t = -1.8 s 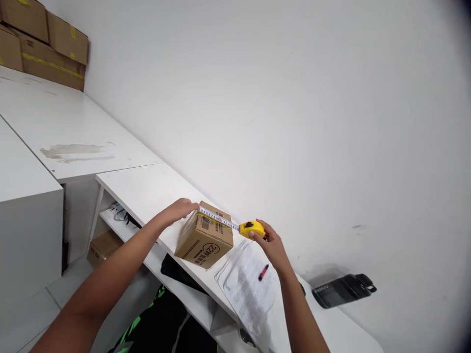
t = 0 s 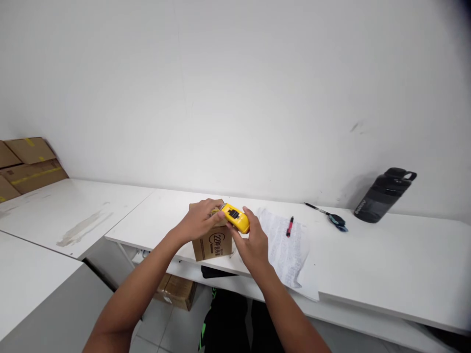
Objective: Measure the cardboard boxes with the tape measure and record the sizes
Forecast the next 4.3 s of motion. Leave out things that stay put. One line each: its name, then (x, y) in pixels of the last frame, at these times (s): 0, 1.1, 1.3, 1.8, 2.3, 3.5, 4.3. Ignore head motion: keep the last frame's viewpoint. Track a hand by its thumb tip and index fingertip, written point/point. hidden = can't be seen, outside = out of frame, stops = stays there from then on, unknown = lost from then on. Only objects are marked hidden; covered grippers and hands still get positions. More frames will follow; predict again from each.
small printed cardboard box: (212, 238) (212, 238) (212, 238) (212, 238) (212, 238) (204, 224) (205, 222)
yellow tape measure: (235, 218) (206, 208) (235, 204) (238, 212) (238, 211) (229, 207) (223, 207)
red pen: (290, 227) (290, 227) (290, 227) (290, 227) (290, 227) (335, 222) (326, 217)
left hand: (225, 217)/(224, 209) (184, 207)/(179, 218) (179, 210)/(174, 221) unknown
right hand: (231, 226)/(243, 207) (207, 215)/(201, 196) (234, 211)/(227, 195) (238, 217)/(230, 201) (240, 216)/(237, 195) (323, 213)/(314, 221) (312, 214)/(318, 223)

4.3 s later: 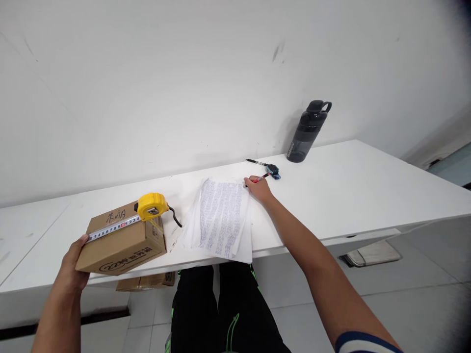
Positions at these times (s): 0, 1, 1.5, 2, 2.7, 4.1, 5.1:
small printed cardboard box: (123, 238) (123, 238) (123, 238) (123, 238) (114, 259) (62, 306) (118, 262)
yellow tape measure: (152, 206) (151, 206) (152, 205) (153, 205) (157, 214) (112, 257) (72, 243)
red pen: (257, 179) (259, 180) (259, 180) hidden hidden (220, 198) (220, 198)
left hand: (93, 236)/(95, 239) (91, 237)/(95, 238) (91, 237)/(96, 237) (92, 236)/(99, 235) (83, 250)/(96, 255) (88, 224)/(105, 230) (107, 281)/(86, 257)

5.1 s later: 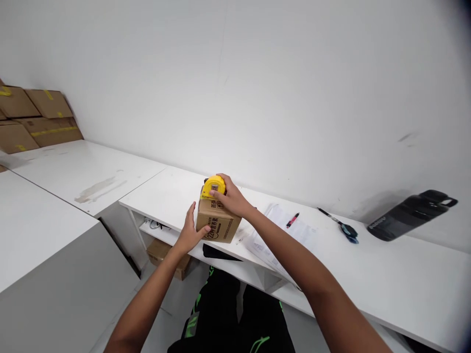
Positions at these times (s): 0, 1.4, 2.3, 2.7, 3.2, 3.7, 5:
small printed cardboard box: (219, 216) (222, 211) (221, 208) (222, 206) (223, 208) hidden (223, 202)
yellow tape measure: (214, 187) (258, 205) (254, 203) (250, 202) (249, 204) hidden (240, 199)
red pen: (292, 220) (292, 220) (292, 220) (295, 215) (294, 211) (343, 228) (343, 226)
left hand: (209, 224)/(196, 201) (210, 206)/(202, 192) (211, 202)/(202, 189) stops
right hand: (213, 190)/(216, 174) (255, 213)/(257, 197) (310, 209)/(303, 200) (307, 220)/(298, 213) (309, 218)/(303, 215) (331, 222)/(332, 223) (330, 223)/(326, 227)

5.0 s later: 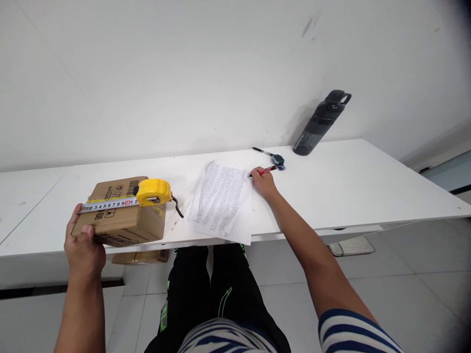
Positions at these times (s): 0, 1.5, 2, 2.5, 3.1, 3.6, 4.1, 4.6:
small printed cardboard box: (122, 212) (120, 214) (119, 214) (128, 215) (102, 239) (50, 275) stops
yellow tape measure: (153, 192) (153, 192) (153, 192) (166, 193) (156, 200) (108, 283) (82, 258) (106, 249)
red pen: (263, 171) (263, 170) (268, 170) (262, 183) (207, 195) stops
left hand: (94, 222)/(79, 205) (91, 223)/(78, 206) (90, 223)/(77, 206) (90, 227)/(79, 212) (84, 236)/(73, 223) (72, 216)/(79, 201) (120, 192)/(126, 191) (81, 188)/(92, 180)
right hand: (253, 172)/(251, 177) (255, 173)/(254, 178) (258, 171)/(255, 176) (251, 175)/(250, 171) (166, 214)/(163, 179) (105, 289)/(80, 279) (39, 298)/(55, 254) (84, 261)/(74, 235)

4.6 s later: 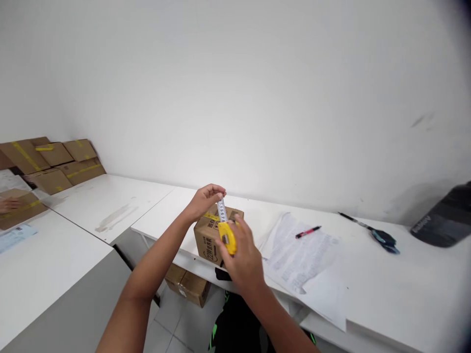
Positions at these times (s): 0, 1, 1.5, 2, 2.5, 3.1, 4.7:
yellow tape measure: (227, 237) (192, 213) (218, 209) (192, 213) (215, 213) (240, 209) hidden
red pen: (308, 231) (308, 231) (308, 231) (308, 231) (308, 231) (308, 231) (364, 236)
left hand: (222, 195)/(223, 192) (197, 225)/(197, 215) (197, 222)/(194, 213) (197, 223)/(190, 213) (197, 223)/(194, 215) (195, 221)/(194, 213) unknown
right hand: (218, 239)/(222, 220) (193, 217)/(184, 206) (220, 214)/(211, 205) (195, 216)/(185, 209) (217, 217)/(207, 208) (243, 214)/(232, 206) (346, 221)/(347, 234)

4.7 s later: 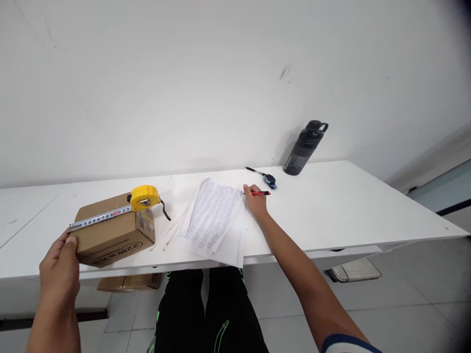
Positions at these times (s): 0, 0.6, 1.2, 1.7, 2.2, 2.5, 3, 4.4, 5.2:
small printed cardboard box: hidden hidden (115, 230) (114, 229) (114, 229) (114, 229) (112, 230) (109, 245) (110, 246)
yellow tape measure: hidden hidden (146, 197) (146, 198) (145, 197) (146, 197) (145, 197) (140, 213) (123, 228)
red pen: (258, 193) (253, 190) (254, 190) (253, 190) (254, 190) (255, 190) (254, 190) (206, 219) (206, 219)
right hand: (246, 185)/(248, 195) (241, 189)/(246, 197) (242, 189)/(247, 198) (242, 190)/(249, 198) (243, 189)/(249, 198) (244, 188)/(252, 197) (243, 188)/(248, 197) (137, 226)/(140, 205) (119, 238)/(119, 224)

